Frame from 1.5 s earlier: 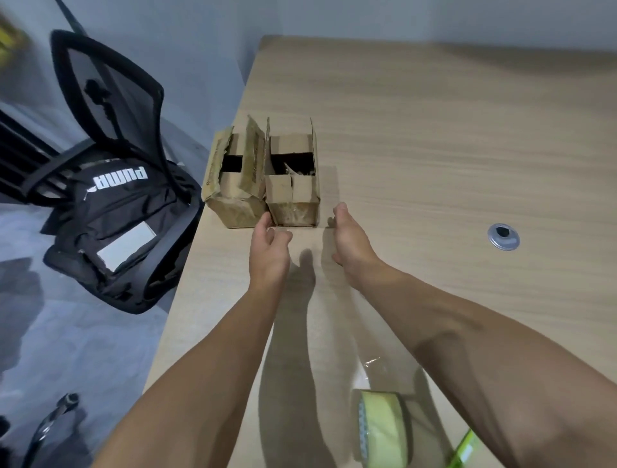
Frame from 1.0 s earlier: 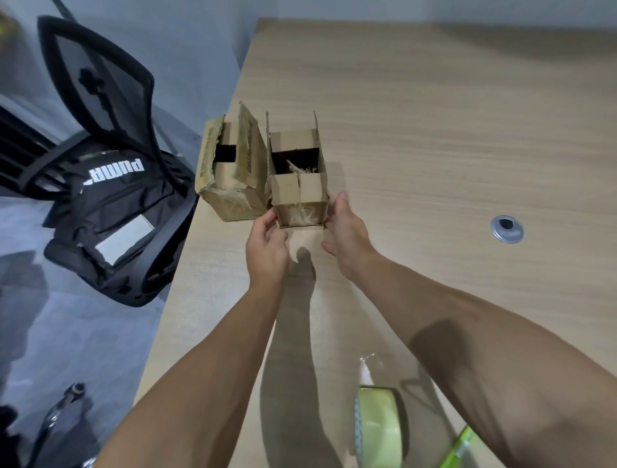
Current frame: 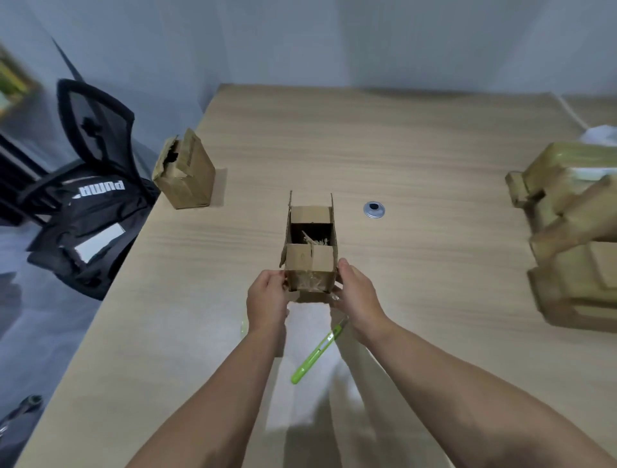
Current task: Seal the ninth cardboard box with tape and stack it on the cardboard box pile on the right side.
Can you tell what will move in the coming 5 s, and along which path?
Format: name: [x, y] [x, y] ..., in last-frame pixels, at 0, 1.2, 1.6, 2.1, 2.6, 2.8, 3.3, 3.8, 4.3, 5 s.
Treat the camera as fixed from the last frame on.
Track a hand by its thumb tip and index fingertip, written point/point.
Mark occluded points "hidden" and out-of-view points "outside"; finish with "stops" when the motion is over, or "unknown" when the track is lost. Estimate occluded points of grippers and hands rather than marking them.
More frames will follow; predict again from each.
small cardboard box: [310, 247] [402, 323] [406, 323] [404, 331] [399, 329] [402, 329] stops
left hand: [282, 277]/[291, 280] [360, 324]/[367, 314] [373, 280]/[378, 271] [371, 316]/[362, 306] [370, 319]/[361, 311] [374, 320]/[361, 308] [353, 315]/[347, 303] [269, 338]/[271, 328] [236, 317]/[243, 323] [255, 298]/[258, 308]
right hand: [337, 258]/[321, 269] [443, 357]/[439, 330] [416, 342]/[421, 319] [456, 310]/[437, 300] [444, 323]/[435, 302] [444, 310]/[439, 294] [468, 292]/[454, 276] [343, 296]/[327, 286] [293, 318]/[294, 324] [270, 299]/[265, 306]

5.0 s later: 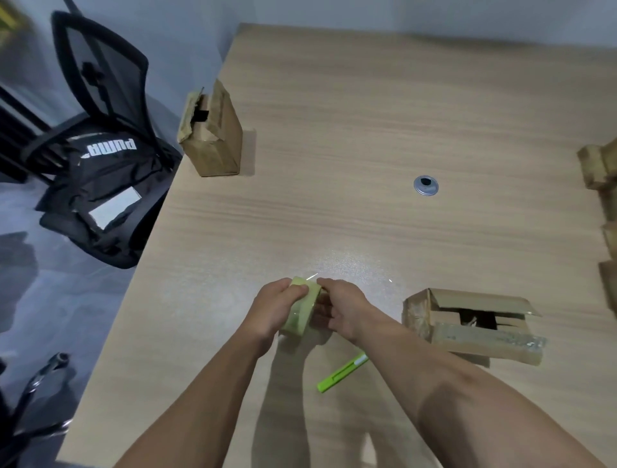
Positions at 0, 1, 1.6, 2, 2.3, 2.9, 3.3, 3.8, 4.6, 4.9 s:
small cardboard box: [470, 325] [470, 325] [466, 330] [455, 320] [453, 324] [461, 331] [468, 334] [463, 333] [467, 340] [457, 338]
roll of yellowish packing tape: [301, 306] [351, 312] [393, 323] [429, 328] [452, 329] [467, 330] [467, 328] [464, 326] [485, 330] [492, 335]
left hand: [306, 287]/[308, 297] [341, 275]/[352, 278] [394, 284]/[407, 293] [459, 286]/[468, 300] [489, 301]/[501, 316] [510, 316]/[514, 325] [525, 319]/[504, 315] [518, 316]/[495, 313] [524, 307]/[523, 312] [540, 307]/[530, 314]
right hand: [317, 285]/[311, 293] [364, 263]/[357, 265] [487, 315]/[457, 283] [484, 324]/[485, 313] [502, 321]/[487, 317] [510, 331]/[516, 315] [535, 328]/[529, 313] [538, 320]/[531, 335] [544, 305]/[539, 308] [522, 323]/[524, 324]

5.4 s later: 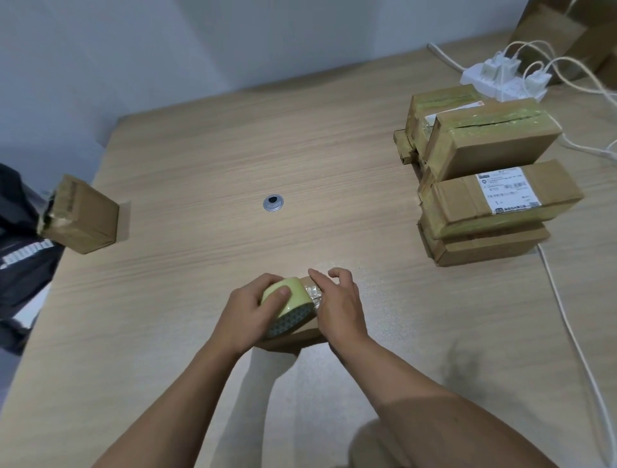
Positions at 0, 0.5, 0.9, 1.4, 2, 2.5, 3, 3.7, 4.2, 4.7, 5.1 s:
small cardboard box: [297, 320] [283, 325] [282, 317] [281, 317] [279, 316] [274, 319] [278, 318] [294, 310] [305, 306] [310, 318] [317, 316]
roll of yellowish packing tape: [287, 307] [271, 306] [243, 316] [239, 315] [217, 323] [209, 338] [214, 338] [230, 310] [262, 296] [295, 291] [311, 289]
left hand: [286, 285]/[292, 292] [270, 293]/[262, 308] [248, 301]/[234, 315] [237, 298]/[224, 315] [230, 297]/[198, 316] [226, 312]/[200, 331] [233, 317]/[209, 337] [223, 302]/[229, 305] [256, 286]/[252, 296] [295, 278]/[285, 292] [306, 272]/[289, 293]
right hand: [327, 302]/[313, 267] [305, 281]/[303, 269] [305, 281]/[304, 273] [306, 281]/[304, 276] [302, 282]/[302, 279] [300, 284]/[297, 278] [304, 283]/[301, 277] [332, 284]/[325, 273] [339, 273]/[331, 261] [321, 263]/[311, 263] [337, 268]/[327, 273]

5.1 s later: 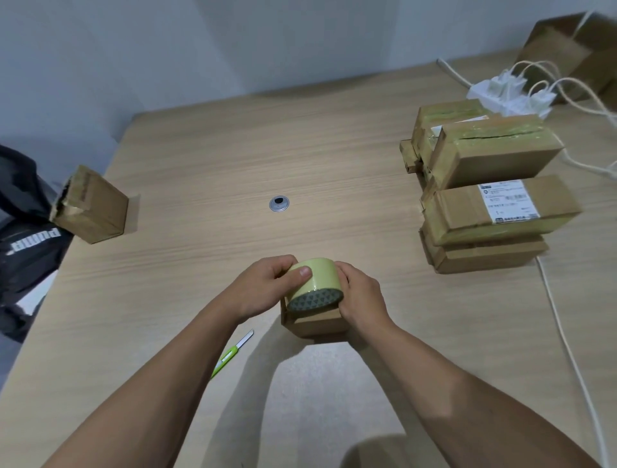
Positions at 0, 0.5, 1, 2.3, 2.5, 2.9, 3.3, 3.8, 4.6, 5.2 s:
small cardboard box: [317, 314] [314, 303] [310, 303] [306, 302] [306, 304] [305, 304] [306, 303] [306, 312] [302, 313] [295, 319]
roll of yellowish packing tape: [313, 285] [280, 290] [256, 294] [255, 307] [256, 310] [243, 303] [262, 291] [301, 279] [280, 293] [269, 299]
left hand: [310, 267]/[292, 287] [284, 270]/[268, 288] [271, 278]/[240, 289] [272, 295]/[255, 303] [271, 297]/[258, 300] [229, 295]/[238, 298] [253, 282]/[262, 283] [300, 261]/[298, 274] [287, 280]/[268, 296] [283, 288]/[260, 301]
right hand: [339, 268]/[328, 272] [332, 267]/[334, 286] [329, 267]/[329, 286] [329, 268]/[325, 284] [330, 269]/[324, 283] [332, 271]/[321, 270] [340, 276]/[333, 281] [329, 264]/[328, 257] [329, 282]/[318, 265] [302, 275]/[299, 277]

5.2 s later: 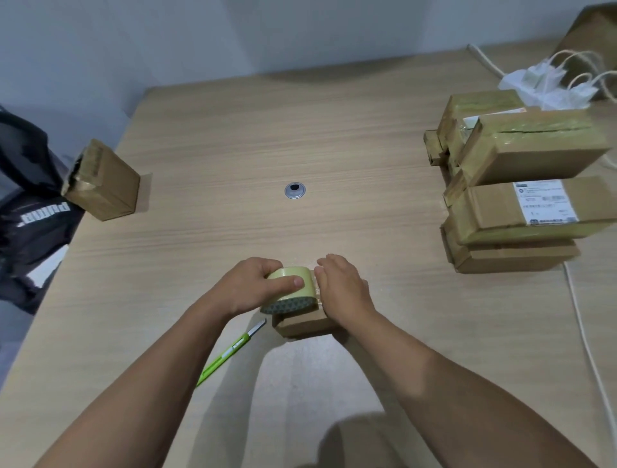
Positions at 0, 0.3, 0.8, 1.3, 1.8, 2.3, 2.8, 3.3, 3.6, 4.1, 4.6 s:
small cardboard box: [310, 311] [309, 310] [302, 304] [303, 305] [312, 305] [322, 311] stops
roll of yellowish packing tape: [287, 290] [286, 292] [251, 297] [253, 307] [259, 310] [272, 314] stops
green utility knife: [228, 353] [228, 353] [228, 353] [228, 353] [228, 353] [228, 353] [228, 353] [228, 336] [219, 302] [249, 291] [252, 288]
left hand: [303, 280]/[279, 292] [290, 274]/[267, 293] [265, 282]/[231, 292] [270, 297]/[244, 306] [253, 292]/[254, 299] [277, 296]/[263, 308] [239, 292]/[247, 289] [220, 342]/[219, 338] [216, 310]/[212, 305] [251, 284]/[258, 278] [255, 280]/[263, 275]
right hand: [320, 267]/[315, 268] [320, 270]/[319, 275] [320, 269]/[320, 274] [325, 271]/[325, 277] [281, 276]/[281, 267] [295, 281]/[296, 283] [305, 278]/[303, 283] stops

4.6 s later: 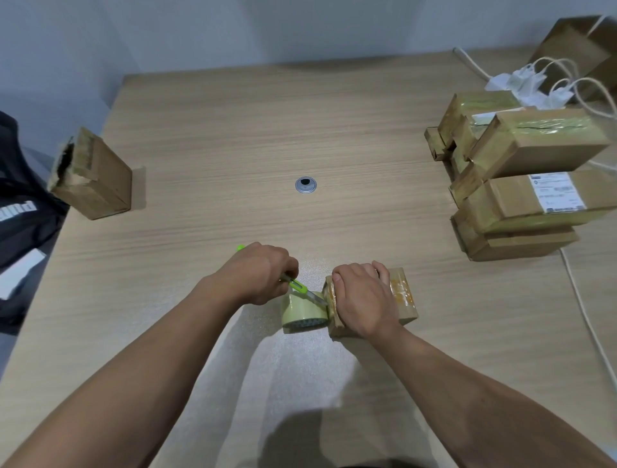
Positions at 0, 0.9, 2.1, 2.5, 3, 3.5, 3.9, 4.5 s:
roll of yellowish packing tape: [305, 311] [305, 311] [305, 311] [304, 312] [303, 321] [283, 326] [279, 331] [254, 362]
green utility knife: [293, 284] [295, 285] [261, 294] [257, 287] stops
left hand: [292, 276]/[297, 270] [292, 280]/[295, 274] [259, 300]/[257, 292] [316, 298]/[324, 283] [313, 299]/[320, 299] [286, 296]/[291, 299] [280, 300]/[285, 301] [247, 349]/[259, 344]
right hand: [342, 273]/[335, 281] [341, 273]/[335, 280] [340, 274]/[334, 278] [339, 274]/[334, 279] [340, 274]/[336, 280] [326, 273]/[323, 260] [284, 303]/[285, 302] [252, 323]/[256, 331]

